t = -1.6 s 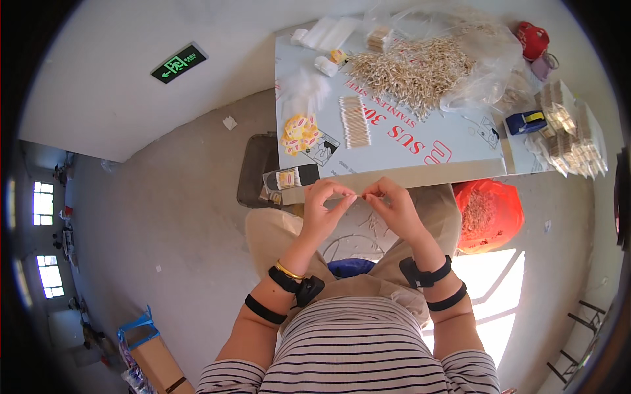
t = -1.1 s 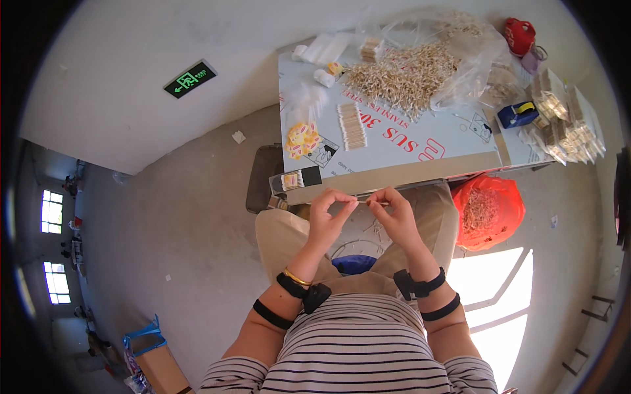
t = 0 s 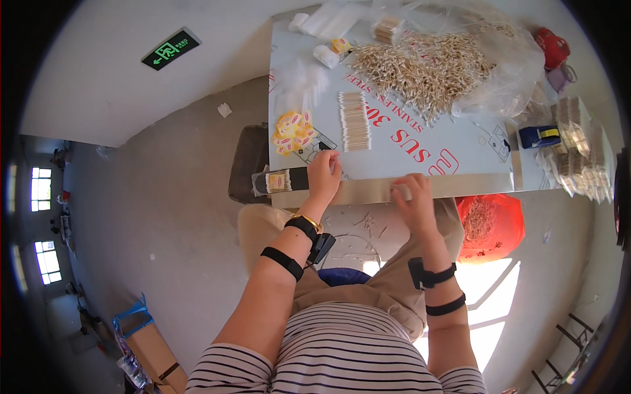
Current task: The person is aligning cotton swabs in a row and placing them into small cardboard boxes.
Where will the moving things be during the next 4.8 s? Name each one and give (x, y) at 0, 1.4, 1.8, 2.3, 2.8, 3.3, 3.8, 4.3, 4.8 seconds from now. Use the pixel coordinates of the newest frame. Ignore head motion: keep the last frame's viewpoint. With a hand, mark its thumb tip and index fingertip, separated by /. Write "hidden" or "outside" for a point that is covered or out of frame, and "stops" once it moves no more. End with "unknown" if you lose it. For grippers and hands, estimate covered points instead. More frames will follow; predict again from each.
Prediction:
wooden cotton swab: hidden hidden hidden (353, 154) (351, 183) (363, 197) (359, 154) stops
left hand: (337, 161)/(336, 155) (345, 159)/(341, 153) (344, 161)/(341, 152) (349, 161)/(343, 153) (346, 187)/(341, 185) (348, 197)/(345, 195) (349, 190)/(345, 181) (341, 165)/(339, 156) (343, 163)/(338, 153)
right hand: (397, 192)/(399, 183) (363, 155)/(361, 153) (360, 153)/(358, 150) (362, 155)/(362, 153) (356, 191)/(357, 188) (364, 198)/(366, 194) (362, 157)/(362, 152) (390, 166)/(388, 162) (369, 160)/(368, 153)

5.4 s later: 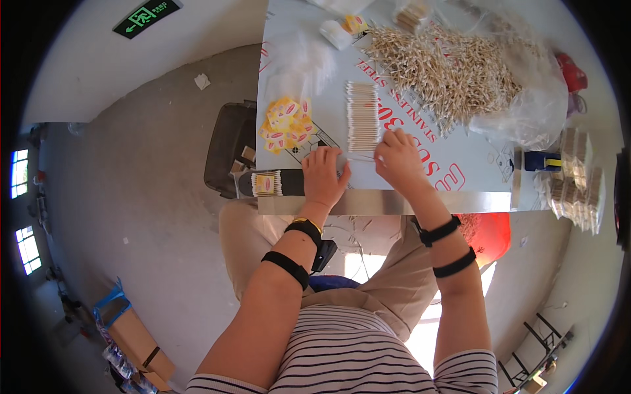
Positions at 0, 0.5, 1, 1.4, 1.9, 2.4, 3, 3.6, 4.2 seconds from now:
left hand: (347, 163)/(340, 153) (358, 164)/(342, 146) (360, 164)/(344, 147) (355, 164)/(346, 151) (352, 161)/(347, 151) (353, 159)/(350, 157) (353, 160)/(351, 158) (352, 161)/(349, 155) (361, 161)/(339, 139)
right hand: (383, 160)/(383, 158) (466, 228)/(467, 225) (370, 156)/(367, 152) (367, 155)/(367, 153) (367, 154)/(368, 152) (367, 159)/(368, 154) (372, 161)/(373, 157) (374, 162)/(375, 157) (375, 160)/(372, 152)

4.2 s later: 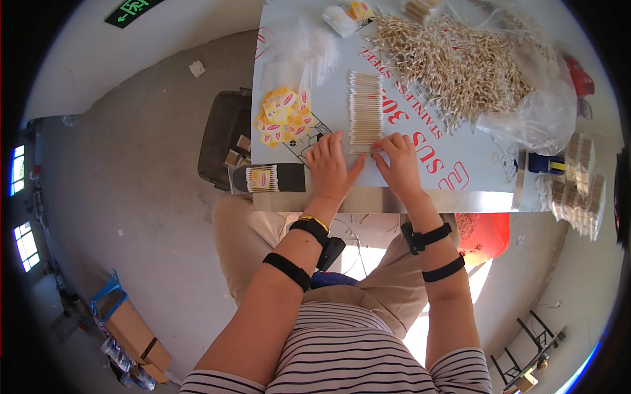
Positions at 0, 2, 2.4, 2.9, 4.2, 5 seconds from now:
left hand: (363, 156)/(341, 132) (363, 157)/(344, 136) (363, 157)/(347, 136) (354, 150)/(345, 138) (352, 152)/(347, 134) (349, 153)/(345, 135)
right hand: (378, 156)/(376, 147) (374, 138)/(368, 134) (371, 136)/(369, 133) (371, 147)/(371, 142) (451, 189)/(455, 182) (380, 140)/(371, 134)

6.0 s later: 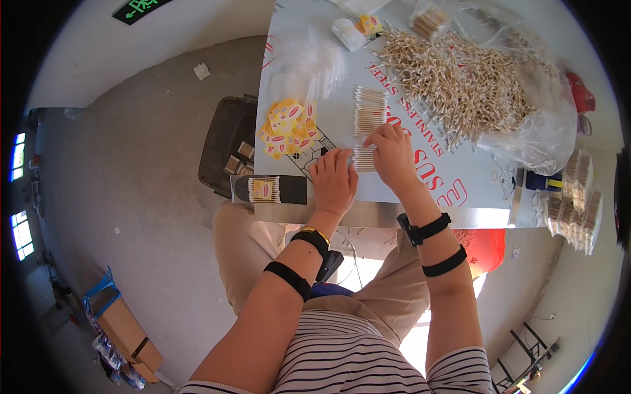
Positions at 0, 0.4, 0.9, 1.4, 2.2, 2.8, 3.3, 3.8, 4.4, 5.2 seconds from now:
right hand: (379, 149)/(369, 146) (380, 153)/(368, 150) (392, 151)/(378, 139) (396, 172)/(389, 150) (389, 172)/(384, 151) (379, 168)/(369, 158) (379, 168)/(368, 157) (378, 170)/(367, 159) (378, 173)/(367, 163) (380, 177)/(367, 169)

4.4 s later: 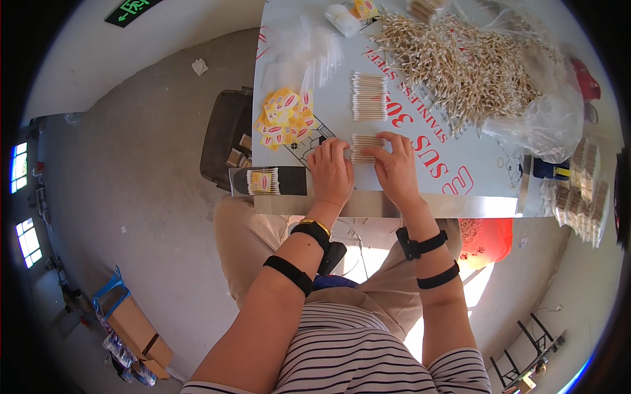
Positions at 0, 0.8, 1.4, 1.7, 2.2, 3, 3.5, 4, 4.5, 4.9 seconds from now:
wooden cotton swab: hidden hidden hidden hidden hidden hidden (368, 169) (381, 238) hidden hidden
left hand: (345, 159)/(346, 145) (344, 160)/(346, 147) (344, 160)/(346, 145) (345, 160)/(346, 144) (344, 162)/(348, 147) (348, 168)/(357, 154) (356, 173)/(351, 168) (355, 237)/(351, 234) (364, 245)/(361, 219) (342, 168)/(338, 153)
right hand: (380, 161)/(368, 151) (382, 165)/(368, 157) (387, 157)/(380, 148) (399, 152)/(396, 143) (381, 154)/(377, 148) (370, 148)/(370, 145) (371, 172)/(372, 170) (382, 243)/(386, 240) (484, 248)/(488, 242) (398, 171)/(397, 158)

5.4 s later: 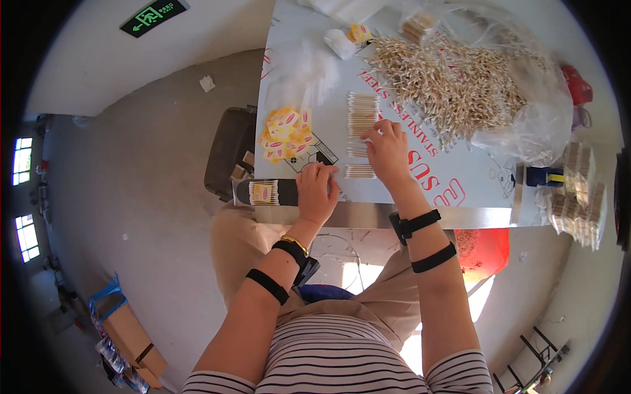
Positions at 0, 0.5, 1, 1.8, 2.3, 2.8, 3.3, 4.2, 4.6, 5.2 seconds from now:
wooden cotton swab: hidden hidden hidden (356, 165) (345, 162) (370, 205) (389, 260) (376, 267) (373, 219) (361, 179)
left hand: (332, 180)/(335, 170) (333, 179)/(335, 170) (336, 179)/(339, 166) (341, 168)/(339, 166) (330, 171)/(326, 169) (348, 220)/(347, 217) (367, 269)/(361, 267) (356, 273)/(351, 272) (344, 219)/(345, 205) (332, 165)/(332, 159)
right hand: (370, 144)/(365, 139) (373, 156)/(365, 153) (390, 169)/(385, 163) (361, 192)/(355, 185) (363, 180)/(364, 176) (362, 210)/(358, 206) (379, 263)/(373, 257) (391, 269)/(390, 262) (383, 226)/(383, 220) (375, 183)/(377, 176)

